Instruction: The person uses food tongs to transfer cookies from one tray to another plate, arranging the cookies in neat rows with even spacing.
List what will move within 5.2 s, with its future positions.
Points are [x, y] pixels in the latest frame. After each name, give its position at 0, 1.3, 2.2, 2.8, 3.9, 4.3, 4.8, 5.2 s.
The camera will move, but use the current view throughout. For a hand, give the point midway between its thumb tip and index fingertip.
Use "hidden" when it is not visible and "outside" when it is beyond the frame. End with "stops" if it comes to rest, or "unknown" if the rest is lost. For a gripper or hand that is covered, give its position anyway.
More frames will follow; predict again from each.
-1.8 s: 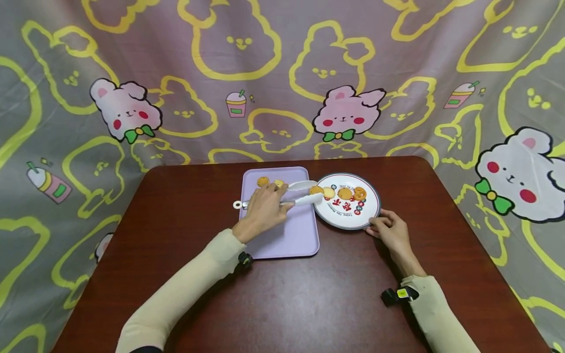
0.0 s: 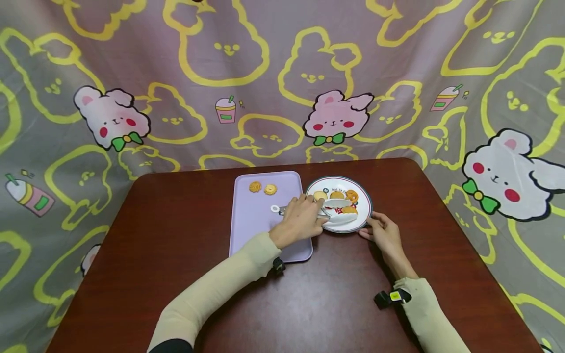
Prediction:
white food tongs: [318, 210] [316, 209] [276, 201] [254, 202] [244, 206] stops
left hand: [325, 211] [323, 208] [284, 195] [262, 195] [252, 199] stops

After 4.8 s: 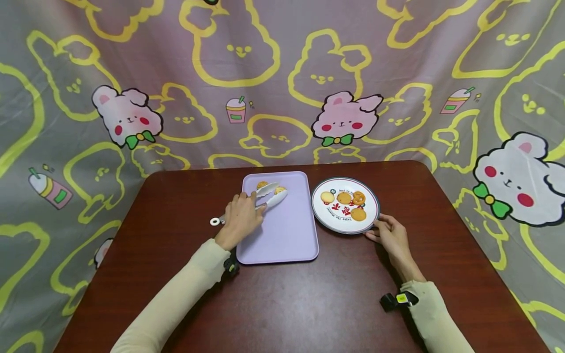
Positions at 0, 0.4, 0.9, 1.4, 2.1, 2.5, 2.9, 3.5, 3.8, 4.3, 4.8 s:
white food tongs: [252, 205] [253, 205] [255, 206] [263, 204] [286, 209] [298, 211] [304, 213] [311, 213] [311, 213] [311, 213] [305, 210]
round pale yellow cookie: [280, 190] [281, 191] [285, 192] [295, 190] [319, 199] [330, 205] [336, 209] [340, 210] stops
left hand: [260, 199] [261, 200] [264, 200] [272, 200] [296, 206] [307, 210] [313, 213] [318, 213] [318, 214] [319, 212] [313, 206]

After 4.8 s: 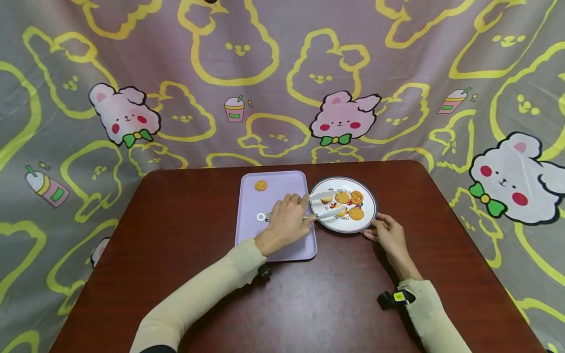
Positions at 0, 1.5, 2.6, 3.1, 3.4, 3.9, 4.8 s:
white food tongs: [304, 209] [244, 202] [235, 202] stops
left hand: [311, 206] [253, 195] [240, 195] [240, 195] [240, 195] [240, 195] [245, 194]

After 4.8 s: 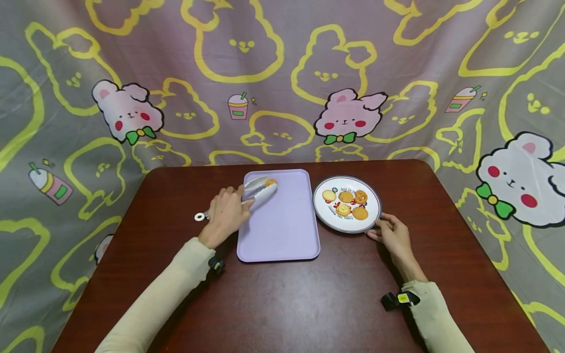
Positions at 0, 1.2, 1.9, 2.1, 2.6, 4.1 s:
white food tongs: [239, 200] [272, 201] [288, 205] [289, 205] [294, 203] [299, 199]
round orange-brown cookie: [270, 183] [310, 195] [323, 203] [324, 203] [326, 205] [329, 205]
left hand: [248, 193] [283, 200] [299, 204] [300, 205] stops

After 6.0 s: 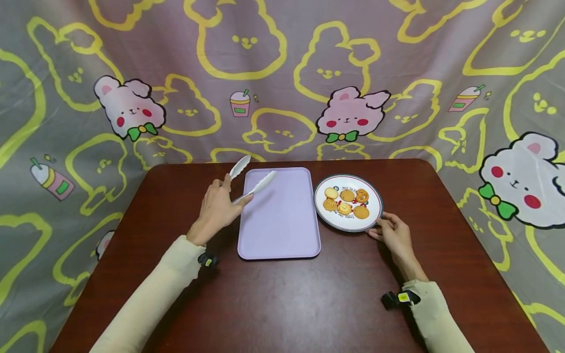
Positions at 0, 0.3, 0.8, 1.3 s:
white food tongs: [232, 193] [212, 197] [202, 201] hidden
left hand: [239, 184] [220, 188] [205, 194] unknown

